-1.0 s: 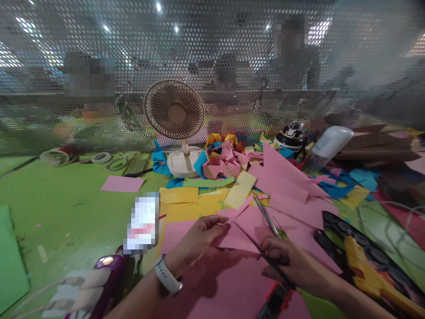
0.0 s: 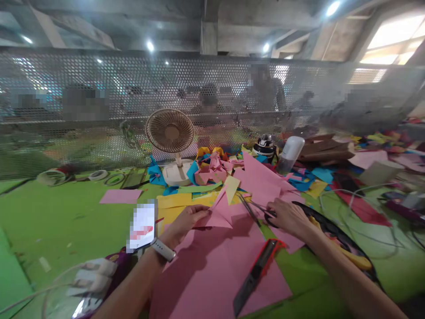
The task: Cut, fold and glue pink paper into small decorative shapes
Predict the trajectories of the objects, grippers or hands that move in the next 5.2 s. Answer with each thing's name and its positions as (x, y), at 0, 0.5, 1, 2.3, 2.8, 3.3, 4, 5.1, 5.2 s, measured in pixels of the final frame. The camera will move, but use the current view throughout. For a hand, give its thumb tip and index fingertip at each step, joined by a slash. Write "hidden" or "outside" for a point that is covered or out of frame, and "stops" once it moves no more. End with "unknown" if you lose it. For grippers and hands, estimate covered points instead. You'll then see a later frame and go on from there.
small folded pink paper shape: (219, 212) (222, 219) (221, 240) (222, 232) (218, 234) (218, 238) stops
left hand: (212, 212)/(213, 212) (216, 220)/(217, 222) (216, 240)/(219, 240) (211, 233)/(217, 224) (209, 233)/(210, 227) (211, 239)/(216, 237) (208, 241)/(213, 241) (210, 259)/(217, 247) (219, 268)/(222, 251)
right hand: (270, 216)/(268, 213) (262, 216)/(251, 209) (229, 232)/(234, 236) (223, 226)/(234, 229) (234, 240)/(218, 230) (226, 238)/(227, 240) (224, 240)/(227, 242) (223, 235)/(225, 239) (223, 235)/(226, 239)

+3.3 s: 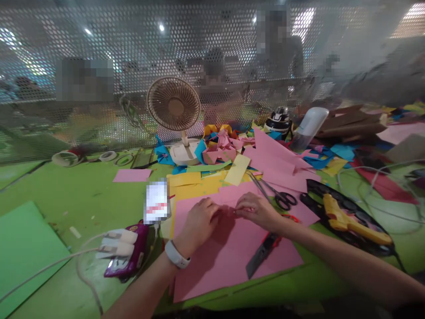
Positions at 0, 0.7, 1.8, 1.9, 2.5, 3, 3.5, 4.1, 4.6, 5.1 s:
small folded pink paper shape: (228, 213) (228, 214) (227, 215) (227, 215) (227, 216) (227, 217) (229, 215) (230, 214) (236, 213) (238, 214)
left hand: (221, 214)/(225, 211) (217, 215)/(222, 216) (221, 230)/(227, 221) (229, 238)/(231, 224) (241, 248)/(234, 228) (241, 246)/(234, 228) (244, 247)/(236, 227) (243, 245)/(235, 226) (233, 218)/(229, 219) (246, 212)/(233, 234)
right hand: (235, 213)/(236, 214) (233, 215)/(236, 216) (232, 210)/(235, 213) (232, 210)/(235, 214) (232, 210)/(235, 213) (232, 210)/(234, 213) (234, 204)/(235, 204) (243, 246)/(231, 214) (251, 242)/(240, 217) (251, 241)/(238, 214)

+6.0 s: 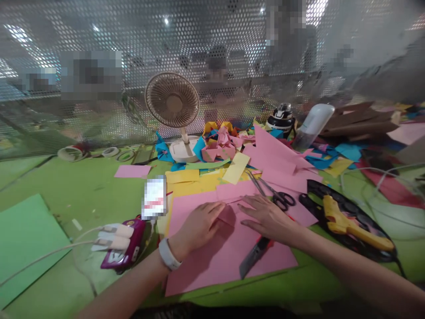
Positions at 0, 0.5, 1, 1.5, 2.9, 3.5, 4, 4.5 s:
left hand: (219, 223)/(228, 206) (213, 219)/(224, 211) (221, 225)/(227, 214) (218, 220)/(226, 212) (225, 219)/(231, 215) (224, 209)/(228, 207) (222, 221)/(231, 215) (223, 229)/(230, 222)
right hand: (245, 222)/(239, 207) (239, 222)/(235, 201) (236, 225)/(237, 192) (238, 222)/(231, 201) (238, 218)/(236, 216) (240, 215)/(237, 213) (240, 215)/(231, 212) (240, 211)/(237, 215)

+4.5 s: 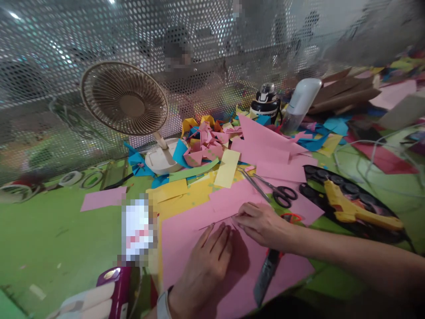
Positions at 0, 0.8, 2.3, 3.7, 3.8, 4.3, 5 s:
small folded pink paper shape: (230, 222) (231, 222) (232, 228) (227, 231) (227, 231) (227, 222) (229, 223)
left hand: (228, 253)/(233, 239) (225, 248)/(233, 228) (237, 258)/(234, 240) (221, 246)/(211, 264) (219, 239)/(209, 259) (228, 223)/(222, 221) (222, 238)/(229, 235)
right hand: (243, 224)/(239, 228) (246, 226)/(238, 229) (238, 233)/(249, 240) (235, 237)/(248, 240) (236, 236)/(249, 239) (237, 230)/(249, 240) (242, 225)/(234, 225)

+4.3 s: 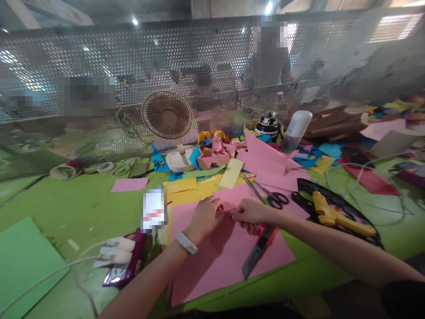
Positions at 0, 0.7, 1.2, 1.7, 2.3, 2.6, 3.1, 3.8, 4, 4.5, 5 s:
small folded pink paper shape: (227, 212) (229, 211) (228, 207) (231, 208) (230, 208) (231, 209) (231, 209) (231, 206) stops
left hand: (228, 212)/(223, 211) (221, 221)/(227, 222) (222, 223)/(231, 217) (221, 226)/(230, 214) (220, 228)/(230, 214) (223, 230)/(231, 215) (224, 225)/(231, 215) (224, 228)/(233, 213) (228, 227)/(234, 213) (232, 227)/(238, 214) (231, 227)/(235, 210)
right hand: (234, 219)/(243, 228) (239, 214)/(232, 215) (241, 213)/(231, 211) (239, 212)/(232, 208) (237, 212)/(231, 210) (235, 211)/(232, 210) (233, 207)/(235, 209) (235, 206)/(237, 206) stops

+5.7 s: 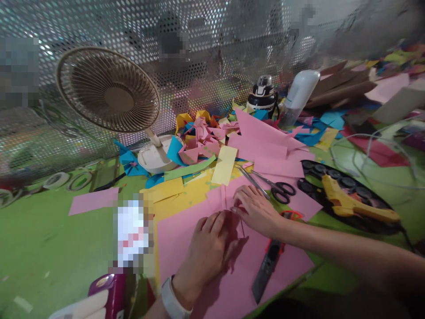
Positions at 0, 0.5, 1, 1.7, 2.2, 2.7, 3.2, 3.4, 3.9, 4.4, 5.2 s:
small folded pink paper shape: (228, 210) (230, 213) (229, 214) (228, 219) (231, 215) (232, 217) (229, 212) (227, 211) (227, 215) (214, 203) (224, 219)
left hand: (237, 241)/(234, 218) (240, 242)/(236, 222) (242, 244)/(237, 226) (231, 216)/(223, 220) (241, 217)/(228, 226) (238, 223)/(224, 232) (226, 236)/(223, 235) (221, 233)/(222, 234) (235, 227)/(223, 205) (220, 219)/(213, 209) (228, 222)/(217, 217)
right hand: (234, 208)/(237, 206) (235, 209)/(235, 202) (235, 208)/(235, 203) (239, 209)/(234, 204) (239, 210)/(235, 204) (238, 211)/(236, 204) (236, 210)/(235, 205) (234, 215)/(237, 208) (233, 211)/(237, 209) (226, 223)/(231, 220) (231, 219)/(236, 217)

